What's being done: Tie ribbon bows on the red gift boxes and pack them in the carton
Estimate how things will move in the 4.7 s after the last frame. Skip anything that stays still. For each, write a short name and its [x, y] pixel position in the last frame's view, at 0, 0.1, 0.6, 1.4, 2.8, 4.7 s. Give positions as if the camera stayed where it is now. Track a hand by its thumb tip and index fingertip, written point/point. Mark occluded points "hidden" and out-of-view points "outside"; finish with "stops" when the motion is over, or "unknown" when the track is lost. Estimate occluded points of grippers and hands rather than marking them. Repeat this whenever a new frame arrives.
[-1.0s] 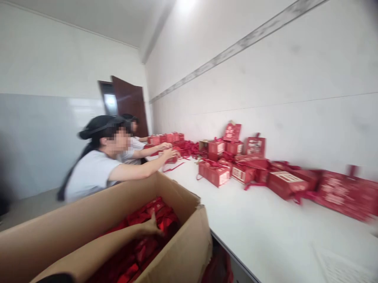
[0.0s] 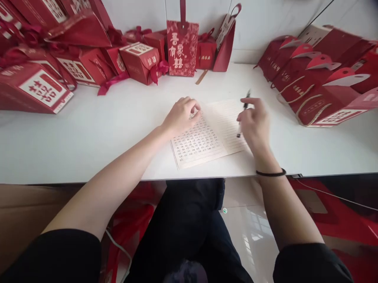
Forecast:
black and clear pen: [243, 114] [249, 112] [227, 158] [234, 160] [234, 162] hidden
red gift box with ribbon bow: [141, 62] [141, 62] [141, 62] [141, 62] [141, 62] [133, 66]
left hand: [199, 113]/[199, 115] [197, 110]/[197, 114] [196, 119]/[197, 121] [195, 119]/[198, 119] [195, 119]/[198, 120] [190, 122]/[191, 122]
right hand: [245, 113]/[237, 104] [247, 112]/[244, 104] [210, 131]/[206, 141] [196, 151]/[203, 162] [200, 152]/[209, 161] [132, 72]/[144, 53]

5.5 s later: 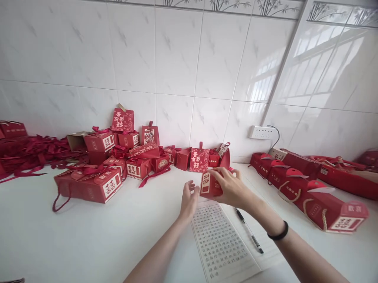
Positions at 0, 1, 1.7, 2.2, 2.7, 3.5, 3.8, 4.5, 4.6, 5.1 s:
red gift box with ribbon bow: [212, 184] [206, 181] [216, 186] [211, 192] stops
left hand: [196, 186]/[194, 182] [201, 186]/[192, 179] [200, 184]/[197, 176] [212, 193]/[201, 179] [205, 193]/[197, 181] [208, 191]/[196, 182] stops
right hand: [214, 191]/[207, 170] [225, 189]/[225, 171] [223, 190]/[222, 170] [219, 196]/[212, 178] [197, 212]/[205, 229] [190, 216]/[191, 230] [190, 220]/[191, 235] [218, 199]/[228, 207] [219, 202]/[228, 209] [221, 189]/[221, 191]

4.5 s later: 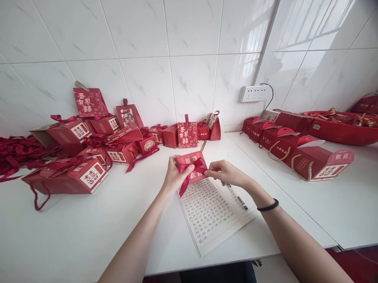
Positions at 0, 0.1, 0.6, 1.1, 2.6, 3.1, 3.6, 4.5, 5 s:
red gift box with ribbon bow: [192, 168] [192, 168] [193, 168] [194, 167] [193, 166] [193, 165] [195, 164] [194, 158] [193, 158]
left hand: [193, 166]/[181, 159] [193, 166]/[181, 159] [195, 165]/[183, 158] [186, 162]/[178, 166] [179, 161]/[178, 166] [181, 160]/[177, 164] [187, 162]/[178, 159] [195, 172]/[201, 170] [197, 176]/[202, 172]
right hand: [203, 172]/[214, 178] [204, 175]/[214, 179] [203, 162]/[206, 163] [201, 158]/[205, 164] [205, 157]/[206, 164] [202, 162]/[204, 155] [196, 179]/[202, 146] [195, 174]/[208, 142] [195, 176]/[209, 142]

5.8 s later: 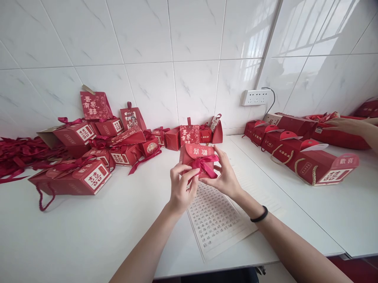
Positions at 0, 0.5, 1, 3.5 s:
red gift box with ribbon bow: [198, 160] [198, 162] [198, 161] outside
left hand: [195, 174]/[198, 169] [188, 169]/[183, 161] [197, 176]/[203, 175] unknown

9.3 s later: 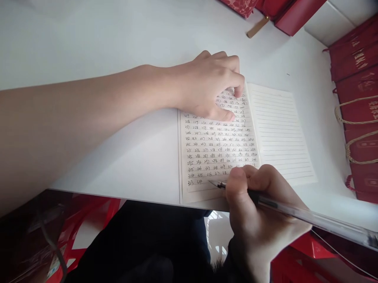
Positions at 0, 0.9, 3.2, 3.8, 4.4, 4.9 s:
black and clear pen: [298, 213] [295, 208] outside [260, 131] stops
left hand: [233, 120]/[237, 102] [233, 121]/[239, 103] [217, 124]/[226, 101] [217, 126]/[226, 103] [218, 128]/[227, 104] [219, 129]/[227, 105]

